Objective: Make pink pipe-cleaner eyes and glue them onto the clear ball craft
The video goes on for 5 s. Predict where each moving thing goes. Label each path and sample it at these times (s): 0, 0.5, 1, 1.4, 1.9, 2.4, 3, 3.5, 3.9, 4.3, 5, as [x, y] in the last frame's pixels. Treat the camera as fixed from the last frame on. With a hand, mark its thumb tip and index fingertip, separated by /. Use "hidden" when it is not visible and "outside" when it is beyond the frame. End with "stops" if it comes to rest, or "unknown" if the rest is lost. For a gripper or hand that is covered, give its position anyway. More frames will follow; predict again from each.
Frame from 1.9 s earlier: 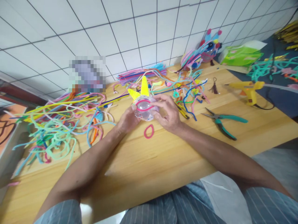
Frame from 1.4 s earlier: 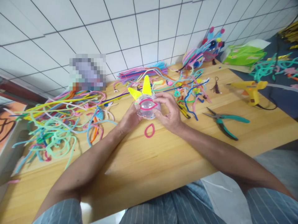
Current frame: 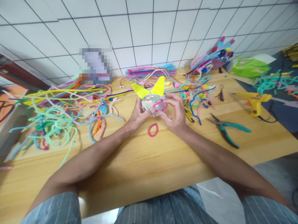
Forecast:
yellow hot glue gun: [255, 100] [255, 100] [255, 100] [255, 100] [255, 100] [255, 100] [255, 100] [257, 100] [260, 85] [201, 87] [185, 106]
left hand: [155, 108]/[149, 96] [156, 108]/[148, 96] [156, 109]/[150, 96] [156, 108]/[149, 97] [156, 109]/[146, 96] [156, 110]/[145, 92] [156, 110]/[146, 95] [157, 112]/[147, 94] [160, 112]/[149, 93] [160, 113]/[148, 92] [162, 114]/[149, 91]
right hand: [158, 112]/[161, 102] [158, 112]/[160, 103] [157, 112]/[158, 103] [157, 112]/[158, 104] [158, 111]/[160, 102] [158, 110]/[159, 102] [181, 105]/[181, 103] [248, 100]/[264, 106] [240, 89]/[246, 97] [191, 99]/[194, 99] [181, 115]/[183, 113]

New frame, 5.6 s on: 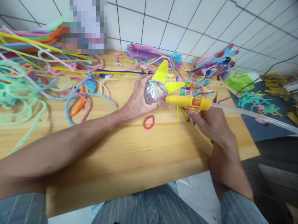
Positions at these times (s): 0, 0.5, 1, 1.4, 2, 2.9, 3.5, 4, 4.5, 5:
yellow hot glue gun: [190, 103] [188, 103] [188, 103] [188, 103] [190, 102] [192, 102] [295, 97] [244, 110] [242, 109] [247, 108]
right hand: [185, 111]/[184, 110] [184, 112]/[188, 114] [184, 111]/[187, 113] [184, 111]/[187, 113] [186, 110]/[186, 111] [186, 110]/[189, 113] [271, 101]/[259, 103] [237, 112]/[237, 114] [228, 119]/[234, 120] [175, 107]/[177, 100]

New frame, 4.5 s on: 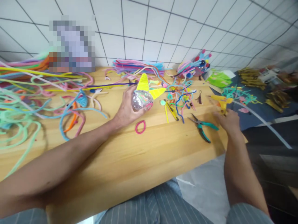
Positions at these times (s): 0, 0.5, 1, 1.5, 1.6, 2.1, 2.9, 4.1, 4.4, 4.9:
left hand: [149, 110]/[139, 88] [148, 108]/[138, 89] [147, 106]/[137, 88] [144, 107]/[134, 87] [144, 108]/[135, 88] [143, 110]/[135, 88] [144, 110]/[137, 88] [143, 110]/[135, 88] [143, 112]/[136, 88] [146, 111]/[137, 89]
right hand: [213, 113]/[219, 113] [160, 110]/[161, 104] [151, 108]/[152, 101] [151, 103]/[153, 103] [150, 103]/[153, 105] stops

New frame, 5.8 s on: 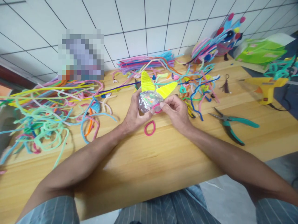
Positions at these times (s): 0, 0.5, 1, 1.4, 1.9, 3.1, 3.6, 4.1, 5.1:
right hand: [157, 102]/[164, 106] [157, 103]/[164, 107] [157, 103]/[164, 108] [158, 104]/[165, 108] [159, 104]/[165, 108] [155, 103]/[164, 106] [152, 99]/[162, 103] [150, 99]/[161, 105] [150, 97]/[161, 103]

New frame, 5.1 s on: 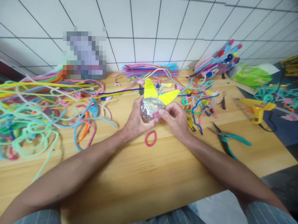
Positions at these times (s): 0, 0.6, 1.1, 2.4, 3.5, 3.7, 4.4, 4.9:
clear ball with yellow ears: [153, 108] [148, 105] [148, 105] [148, 104] [148, 103] [148, 103] [149, 103] [150, 105]
pink pipe-cleaner eye loop: [157, 114] [154, 110] [154, 109] [153, 107] [153, 103] [153, 104] [154, 105] [156, 108]
left hand: [157, 120]/[146, 96] [154, 114]/[142, 95] [155, 114]/[142, 95] [149, 109]/[142, 94] [147, 107]/[142, 94] [147, 107]/[142, 95] [148, 107]/[142, 95] [151, 110]/[143, 95]
right hand: [156, 108]/[165, 115] [147, 101]/[160, 107] [148, 102]/[160, 108] [152, 99]/[161, 105] [154, 110]/[147, 106] [153, 110]/[149, 107] [203, 64]/[191, 87] [196, 89]/[195, 83]

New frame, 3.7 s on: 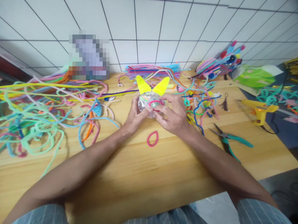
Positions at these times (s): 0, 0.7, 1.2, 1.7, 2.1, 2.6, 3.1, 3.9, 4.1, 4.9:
pink pipe-cleaner eye loop: [156, 105] [156, 106] [158, 109] [158, 109] [157, 110] [157, 110] [156, 112] stops
left hand: [150, 108]/[144, 96] [151, 108]/[145, 96] [154, 111]/[146, 96] [154, 112]/[145, 96] [154, 112]/[144, 93] [154, 113]/[145, 93] stops
right hand: [155, 111]/[151, 108] [206, 67]/[193, 89] [198, 91]/[197, 85] [185, 100]/[182, 93] [177, 102]/[176, 95] [165, 107]/[165, 103] [156, 108]/[159, 110] stops

